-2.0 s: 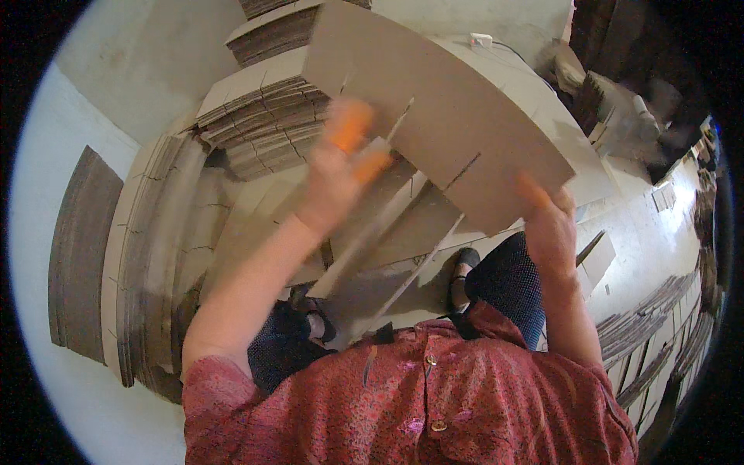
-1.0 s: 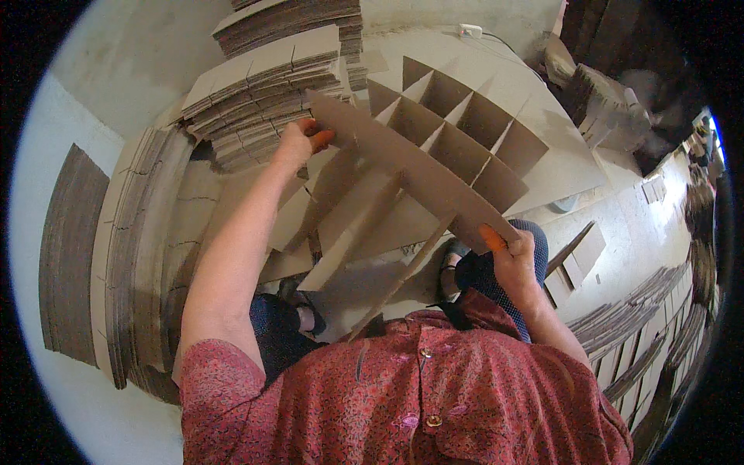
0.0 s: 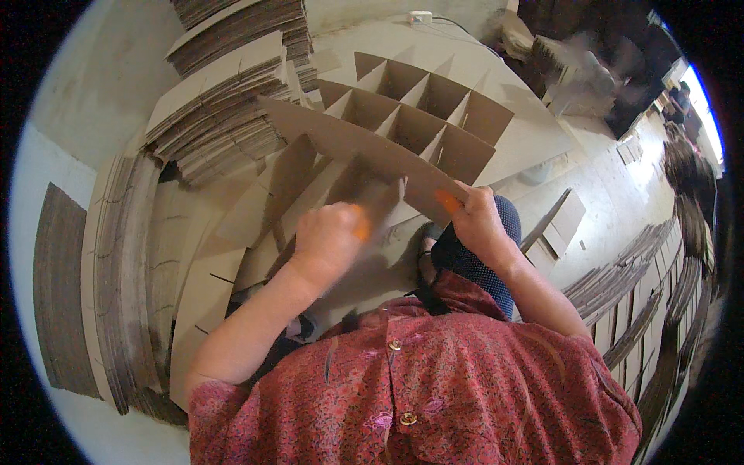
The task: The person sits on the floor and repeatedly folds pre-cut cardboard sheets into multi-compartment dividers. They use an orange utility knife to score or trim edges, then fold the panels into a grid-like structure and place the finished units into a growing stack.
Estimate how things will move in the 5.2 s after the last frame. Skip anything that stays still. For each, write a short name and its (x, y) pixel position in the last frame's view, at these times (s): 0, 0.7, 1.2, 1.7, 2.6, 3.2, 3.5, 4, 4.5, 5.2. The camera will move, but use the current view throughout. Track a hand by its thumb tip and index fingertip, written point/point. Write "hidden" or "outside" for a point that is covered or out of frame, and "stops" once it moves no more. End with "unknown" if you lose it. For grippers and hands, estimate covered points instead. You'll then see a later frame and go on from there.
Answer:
cardboard divider grid: (378, 157) (376, 152) (376, 152) (387, 135) stops
short slotted cardboard strip: hidden hidden (213, 81) (213, 81) (204, 80) (202, 139) (205, 183) (199, 189) (209, 186) (210, 187)
left hand: (362, 224)/(353, 221) (326, 203)/(313, 194) (303, 168)/(291, 161) (266, 88)/(253, 68) (216, 82)/(219, 85) (219, 213)/(222, 201) (234, 237)/(235, 225) (229, 241)/(226, 229) (237, 247)/(233, 229) (237, 250)/(230, 229)
right hand: (446, 197)/(440, 191) (449, 208)/(437, 160) (443, 196)/(419, 160) (442, 176)/(453, 137) (471, 210)/(475, 209) (475, 212)/(480, 208) (470, 207)/(477, 210) (465, 205)/(470, 205) stops

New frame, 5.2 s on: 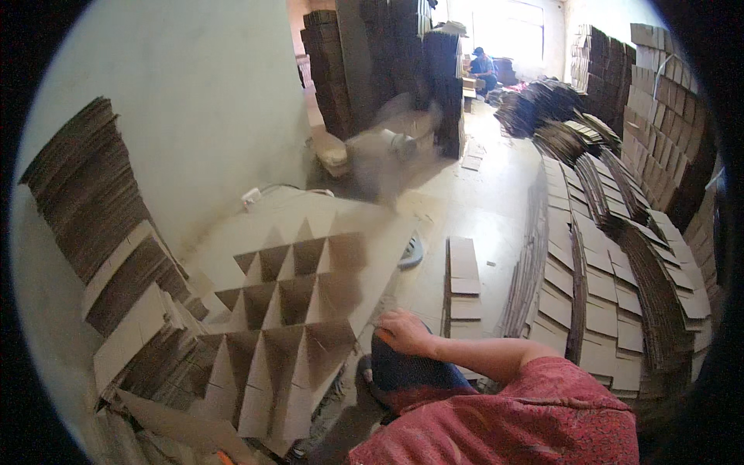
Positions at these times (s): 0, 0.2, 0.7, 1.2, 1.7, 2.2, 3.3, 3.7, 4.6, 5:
short slotted cardboard strip: (186, 427) (185, 424) (183, 425) (184, 427) (188, 432) (195, 434) (195, 438) (198, 454) (218, 442) (214, 440)
left hand: (237, 464)/(220, 452) (234, 456)/(216, 448) (233, 457)/(212, 449) (229, 464)/(217, 460) (235, 464)/(230, 458) (239, 464)/(233, 458) (237, 464)/(231, 461) outside/(232, 464) (247, 460)/(249, 452) (255, 458)/(244, 448)
right hand: (381, 332)/(381, 327) (384, 334)/(384, 328) (381, 335)/(381, 326) (379, 333)/(382, 325) (378, 334)/(381, 324) (380, 333)/(382, 322) (374, 336)/(378, 327) (382, 333)/(383, 319) (373, 335)/(374, 314) (347, 317)/(344, 309)

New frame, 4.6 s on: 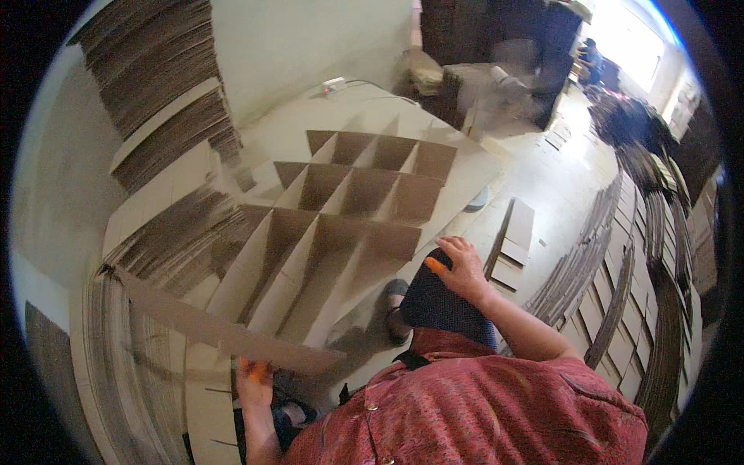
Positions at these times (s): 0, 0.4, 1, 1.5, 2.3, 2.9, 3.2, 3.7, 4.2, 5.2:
cardboard divider grid: (331, 221) (339, 222) (350, 210) (350, 210) (350, 210) (350, 210) (350, 210) (350, 210) (365, 196) (362, 218)
short slotted cardboard strip: (331, 230) (335, 227) (354, 200) (354, 200) (354, 200) (354, 200) (354, 200) (354, 200) hidden hidden
short slotted cardboard strip: (221, 329) (218, 327) (251, 287) (327, 193) (314, 203) (323, 243) (319, 250) (318, 249) hidden hidden
left hand: (245, 356)/(250, 348) (255, 358)/(248, 343) (286, 343)/(280, 334) (262, 330)/(266, 322) (279, 330)/(282, 323) (281, 332)/(283, 323) (278, 331)/(278, 322) (228, 256)/(218, 241) (317, 269)/(319, 248) (330, 300)/(321, 283)
right hand: (432, 261)/(439, 240) (413, 233)/(412, 223) (386, 343)/(375, 299) (423, 251)/(422, 237) (398, 245)/(395, 239) (384, 258)/(386, 257) (386, 268)/(388, 270) (391, 278)/(390, 249) (358, 241)/(363, 224) (382, 255)/(374, 225)

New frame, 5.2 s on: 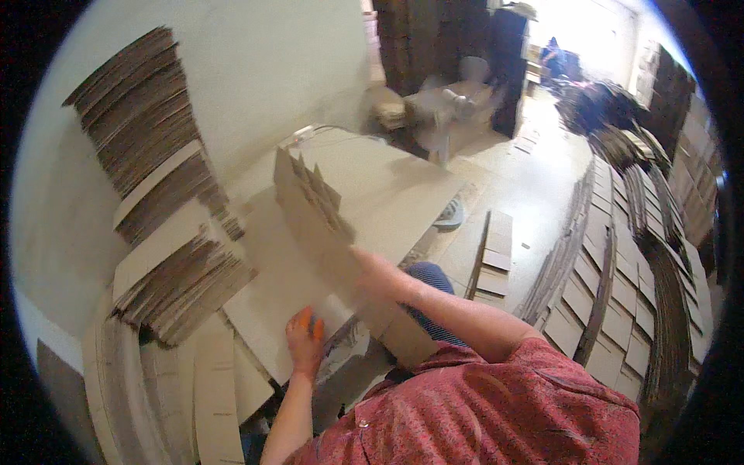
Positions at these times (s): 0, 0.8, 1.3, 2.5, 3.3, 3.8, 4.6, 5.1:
cardboard divider grid: (337, 244) (545, 214) (509, 250) (491, 261) stops
left hand: (321, 323)/(311, 309) (318, 328)/(310, 313) (316, 329)/(310, 314) (316, 331)/(310, 316) (323, 328)/(311, 314) (323, 328)/(313, 314) (196, 244)/(178, 227) (187, 233)/(188, 229)
right hand: (359, 274)/(350, 250) (523, 256)/(538, 236) (497, 284)/(506, 268) (456, 298)/(461, 295) (378, 307)/(383, 301) (380, 309)/(383, 304) (387, 300)/(389, 293) (390, 306)/(390, 297)

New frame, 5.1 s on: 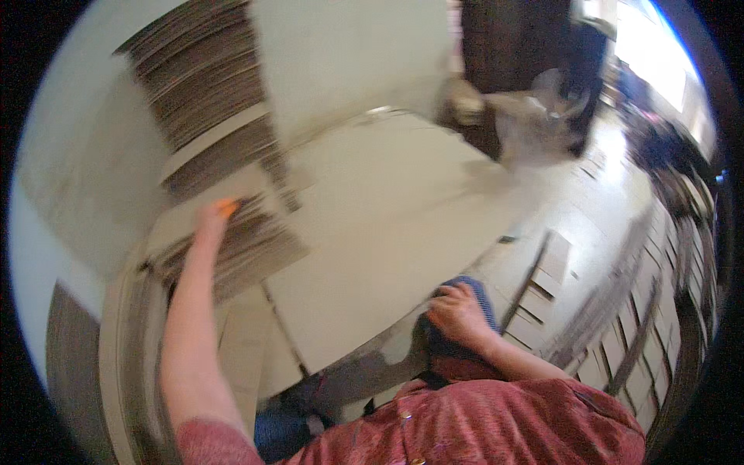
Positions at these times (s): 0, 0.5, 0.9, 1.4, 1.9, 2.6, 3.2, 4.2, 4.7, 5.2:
short slotted cardboard strip: (209, 207) (317, 290) (357, 288) (286, 284) (317, 313) (309, 307) (315, 297) (323, 320) (311, 306) (313, 306)
long slotted cardboard strip: (242, 349) (242, 349) (228, 382) (272, 401) (329, 391) (344, 386) (362, 377) (364, 384) (347, 382) (351, 376)
long slotted cardboard strip: hidden hidden (111, 380) (111, 380) (111, 380) (108, 377) (229, 406) (316, 403) (315, 385) (329, 373)
left hand: (230, 207)/(232, 203) (351, 333)/(358, 313) (267, 367)/(251, 357) (296, 346)/(293, 342) (347, 337)/(345, 334) (128, 337)/(112, 337) (253, 362)/(249, 358) (326, 347)/(327, 344) (302, 357)/(294, 334) (301, 359)/(291, 335)
right hand: (431, 316)/(433, 307) (425, 311)/(414, 304) (428, 311)/(422, 309) (387, 313)/(386, 312) (392, 319)/(392, 318) (363, 313)/(362, 298) (391, 319)/(365, 297) (378, 321)/(348, 309) (349, 318)/(323, 293) (345, 316)/(326, 295)

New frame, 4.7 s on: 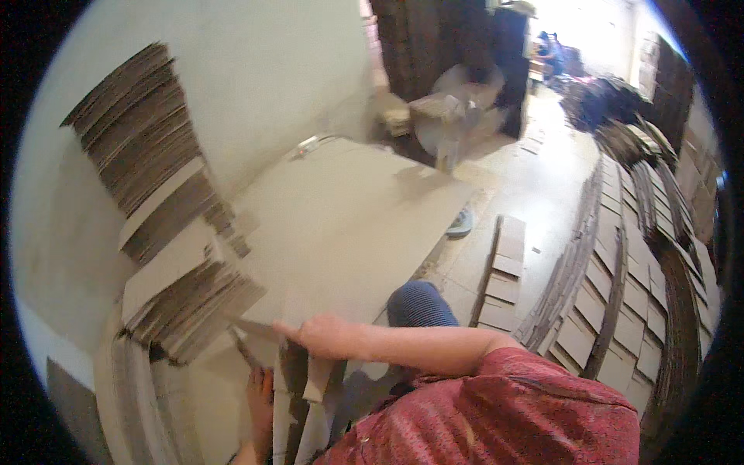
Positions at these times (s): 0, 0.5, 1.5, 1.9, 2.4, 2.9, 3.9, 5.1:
short slotted cardboard strip: (273, 334) (277, 333) (278, 333) (280, 330) (279, 330) (277, 333) (288, 328) (296, 328)
long slotted cardboard strip: (320, 401) (322, 394) (316, 395) (319, 391) (318, 394) (317, 393) (341, 402) (347, 408)
long slotted cardboard strip: (282, 407) (294, 394) (296, 388) (299, 385) (299, 388) (299, 391) (302, 421) (309, 397)
long slotted cardboard strip: hidden hidden hidden hidden hidden hidden (116, 441) (265, 433)
left hand: (281, 385)/(268, 364) (281, 387)/(267, 366) (281, 389)/(265, 367) (285, 387)/(269, 364) (288, 392)/(268, 369) (280, 384)/(267, 366) (123, 400)/(120, 405) (263, 362)/(260, 355)
right hand: (311, 339)/(281, 320) (307, 338)/(285, 321) (306, 340)/(292, 324) (308, 337)/(296, 323) (309, 340)/(297, 327) (308, 336)/(305, 328) (337, 326)/(335, 319) (348, 324)/(348, 319)

